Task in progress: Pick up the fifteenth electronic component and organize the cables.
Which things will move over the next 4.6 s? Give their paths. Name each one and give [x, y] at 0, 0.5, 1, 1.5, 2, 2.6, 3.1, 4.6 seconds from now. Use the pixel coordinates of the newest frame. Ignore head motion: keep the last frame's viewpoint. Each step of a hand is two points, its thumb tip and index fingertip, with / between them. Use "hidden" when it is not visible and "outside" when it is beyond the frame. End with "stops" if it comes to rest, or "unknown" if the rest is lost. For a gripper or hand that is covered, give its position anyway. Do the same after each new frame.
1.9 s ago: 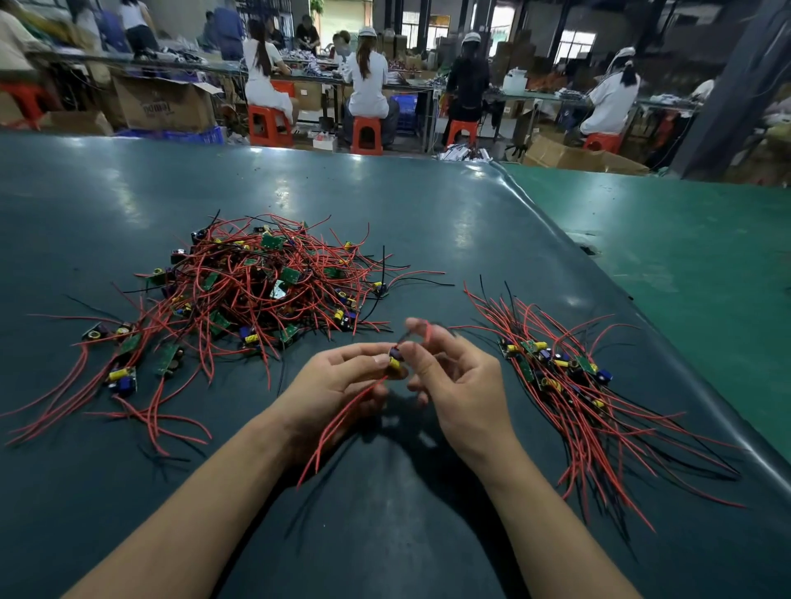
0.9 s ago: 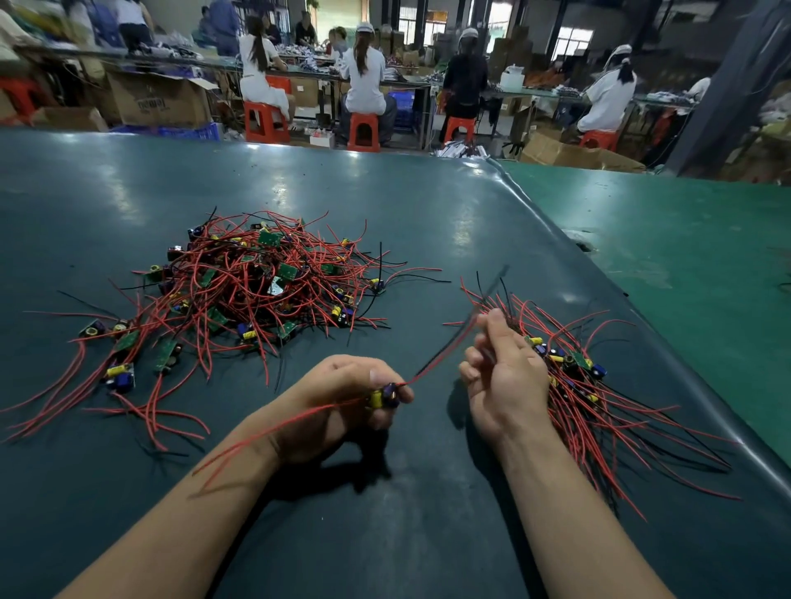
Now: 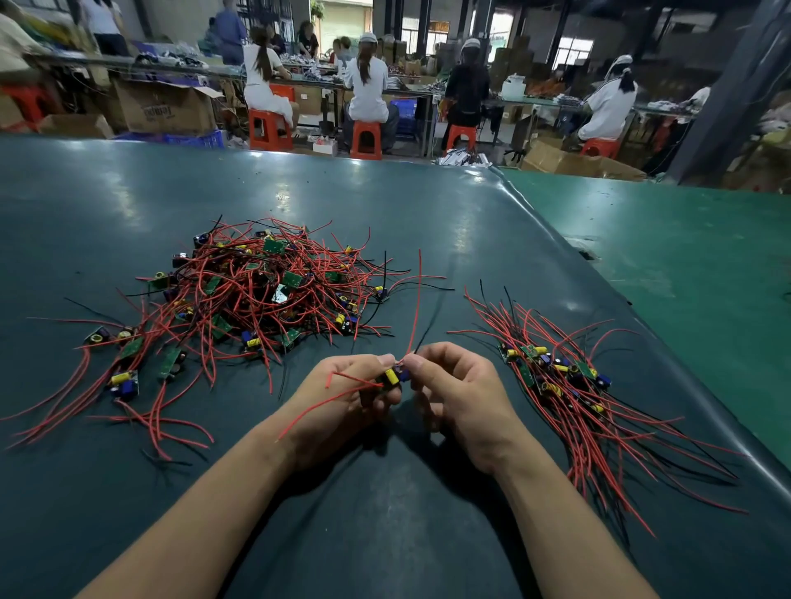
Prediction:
small circuit board with red and black wires: [393, 377] [397, 395] [397, 416] [389, 362] [392, 366] [385, 365] [391, 374] [389, 377]
left hand: [396, 360]/[406, 376] [406, 379]/[405, 396] [411, 401]/[414, 419] [387, 362]/[400, 354] [391, 355]/[379, 359] [403, 354]/[374, 377] [407, 368]/[381, 390] [408, 369]/[379, 391]
right hand: [402, 361]/[404, 366] [434, 336]/[430, 340] [467, 332]/[454, 333] [446, 332]/[441, 325] [411, 351]/[399, 345] [433, 334]/[424, 350] [429, 336]/[415, 345] [463, 330]/[452, 336]

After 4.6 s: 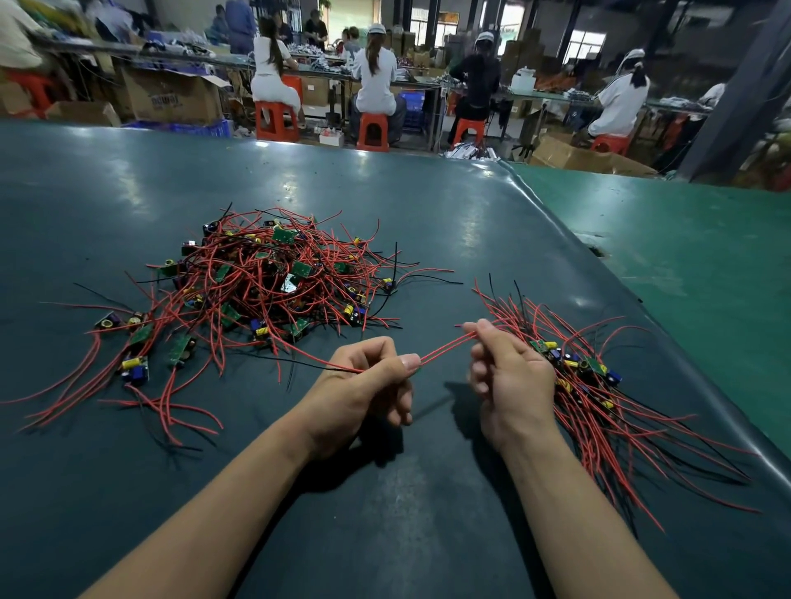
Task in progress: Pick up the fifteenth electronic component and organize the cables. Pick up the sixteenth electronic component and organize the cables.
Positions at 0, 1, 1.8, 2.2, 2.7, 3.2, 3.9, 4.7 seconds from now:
small circuit board with red and black wires: [398, 368] hidden [546, 334] stops
small circuit board with red and black wires: [300, 327] [300, 327] [300, 327] [302, 326] [384, 326] [400, 347] [407, 368] [405, 385]
left hand: [419, 359]/[390, 381] [383, 315]/[379, 382] [305, 335]/[284, 314] [309, 333]/[286, 328] [380, 332]/[375, 317] [390, 357]/[400, 350] [403, 346]/[423, 370] [417, 378]/[424, 403]
right hand: [473, 323]/[462, 328] [550, 325]/[522, 349] [491, 324]/[464, 339] [479, 325]/[453, 344] [450, 329]/[432, 352] [420, 341]/[411, 354] [432, 332]/[405, 343] [438, 334]/[441, 344]

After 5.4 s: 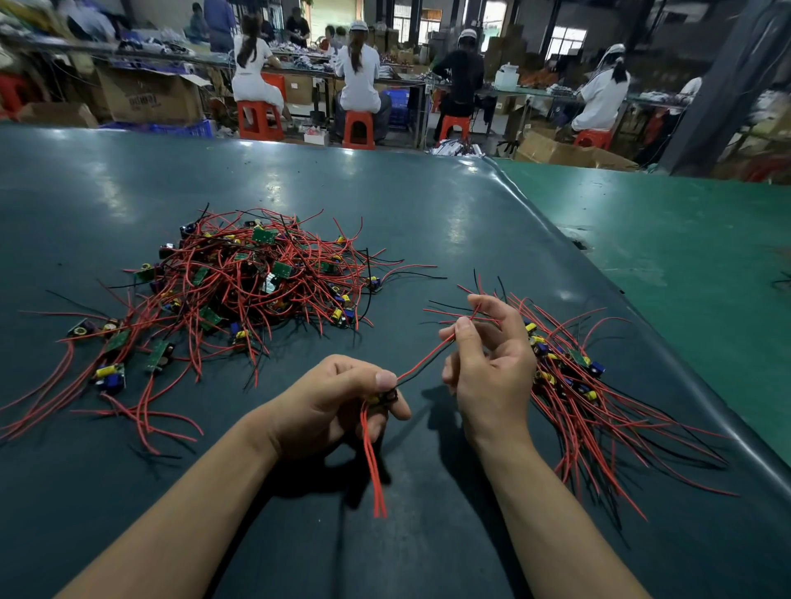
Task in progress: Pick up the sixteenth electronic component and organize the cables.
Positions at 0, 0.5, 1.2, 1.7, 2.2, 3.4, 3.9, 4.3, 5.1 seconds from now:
small circuit board with red and black wires: [382, 396] [381, 400] [384, 381] [388, 385] [386, 398] [372, 348] [371, 344] [377, 344] [380, 349]
left hand: [397, 384]/[408, 420] [400, 394]/[404, 423] [392, 363]/[409, 398] [399, 367]/[412, 402] [404, 383]/[410, 421] [372, 340]/[393, 341] [394, 361]/[376, 344] [394, 351]/[382, 340] [393, 348]/[365, 357]
right hand: [464, 319]/[470, 305] [474, 310]/[484, 318] [399, 356]/[373, 348] [407, 338]/[398, 335] [457, 319]/[457, 315] [424, 332]/[421, 329] [398, 344]/[388, 328] [423, 324]/[417, 339] [397, 344]/[396, 352]

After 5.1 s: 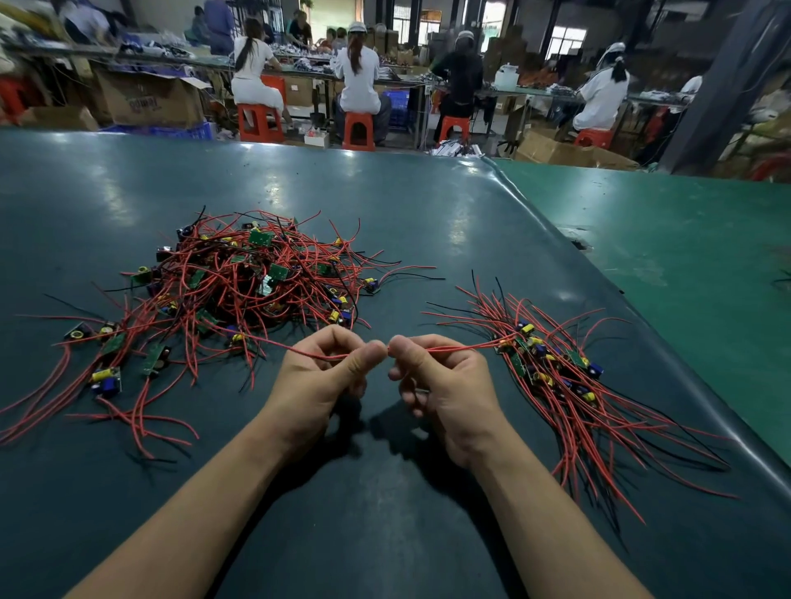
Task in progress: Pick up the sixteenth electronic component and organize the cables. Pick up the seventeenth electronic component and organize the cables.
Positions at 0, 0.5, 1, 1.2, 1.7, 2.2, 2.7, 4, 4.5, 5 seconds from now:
small circuit board with red and black wires: [376, 352] [379, 350] [368, 346] [379, 347] [379, 354] [373, 357] [590, 377] stops
small circuit board with red and black wires: [341, 316] [341, 316] [341, 316] [341, 316] [341, 316] [341, 316] [341, 316] [349, 321] [347, 352] [411, 348]
left hand: [388, 351]/[361, 360] [389, 351]/[366, 364] [383, 344]/[366, 358] [390, 351]/[372, 360] [387, 362]/[365, 368] [394, 358]/[376, 371] [364, 327]/[362, 361] [347, 346]/[344, 307] [357, 355]/[356, 322] [391, 353]/[388, 325]
right hand: [393, 347]/[391, 355] [402, 332]/[409, 343] [420, 325]/[419, 339] [401, 338]/[404, 348] [482, 315]/[479, 324] [359, 389]/[353, 349] [533, 324]/[506, 340] [449, 319]/[431, 355] [447, 321]/[429, 357] [419, 326]/[407, 336]

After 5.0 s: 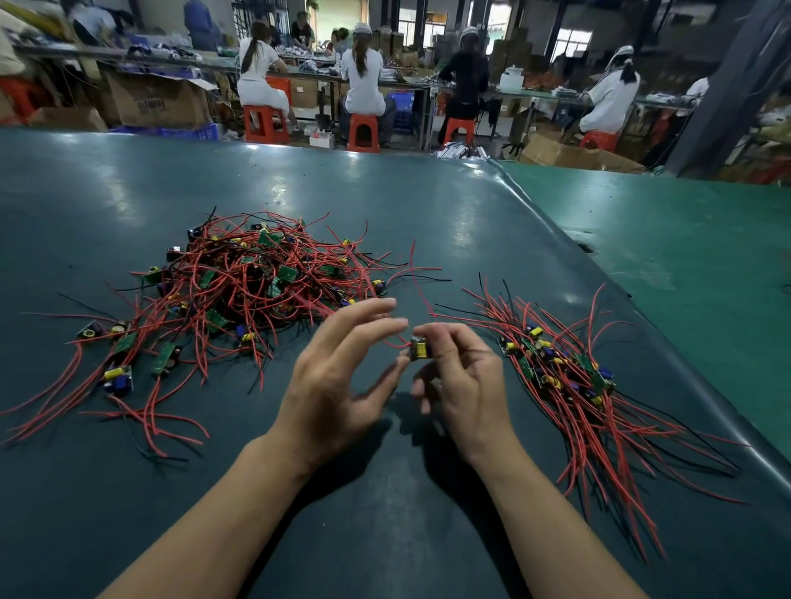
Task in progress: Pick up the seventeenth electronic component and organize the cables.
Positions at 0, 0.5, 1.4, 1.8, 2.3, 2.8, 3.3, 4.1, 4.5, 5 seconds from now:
small circuit board with red and black wires: [420, 350] [409, 351] [383, 344] [362, 324] [392, 350] [386, 347] [402, 363] [392, 358] [375, 338] [371, 336]
left hand: [400, 354]/[398, 326] [417, 358]/[400, 374] [382, 336]/[364, 346] [357, 316]/[345, 330] [406, 354]/[381, 373] [398, 346]/[377, 374] [411, 366]/[391, 386] [404, 359]/[381, 384] [380, 335]/[365, 361] [376, 329]/[366, 354]
right hand: [428, 327]/[417, 337] [426, 332]/[430, 341] [400, 363]/[426, 361] [408, 348]/[408, 336] [408, 344]/[395, 362] [457, 323]/[433, 333] [476, 321]/[470, 351] [491, 320]/[469, 312] [481, 318]/[460, 313] [464, 317]/[446, 311]

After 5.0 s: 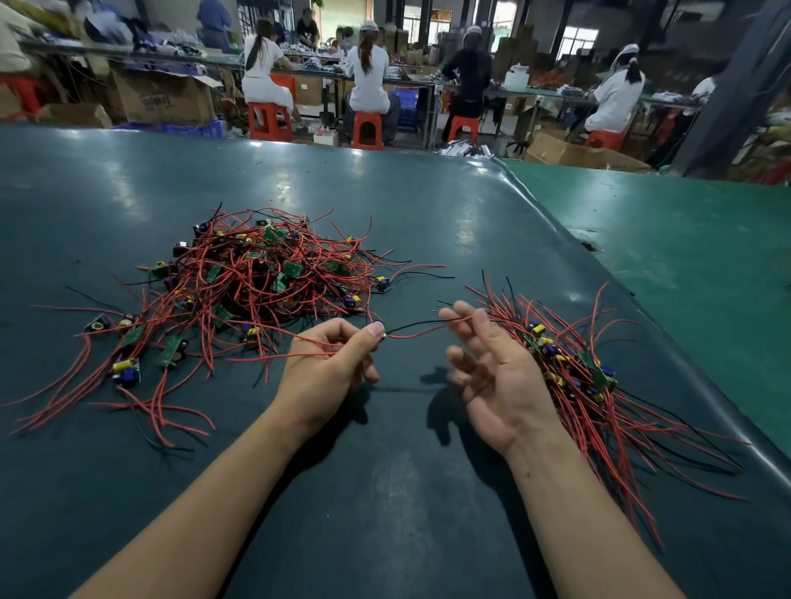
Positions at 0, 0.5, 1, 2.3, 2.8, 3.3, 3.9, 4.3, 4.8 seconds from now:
small circuit board with red and black wires: [374, 331] [399, 343] [399, 341] [359, 315] [417, 364] [415, 373] [416, 388] [406, 391] [403, 386]
left hand: [380, 324]/[369, 349] [406, 347]/[394, 366] [406, 348]/[395, 368] [358, 298]/[362, 324] [410, 365]/[414, 370] [424, 384]/[415, 374] [420, 390]/[413, 395] [410, 397]/[399, 399] [406, 389]/[402, 394]
right hand: [467, 313]/[449, 307] [419, 334]/[411, 346] [422, 330]/[419, 338] [415, 327]/[397, 343] [414, 344]/[406, 342] [415, 344]/[404, 352] [440, 331]/[440, 321] [472, 316]/[476, 328] [511, 313]/[492, 335]

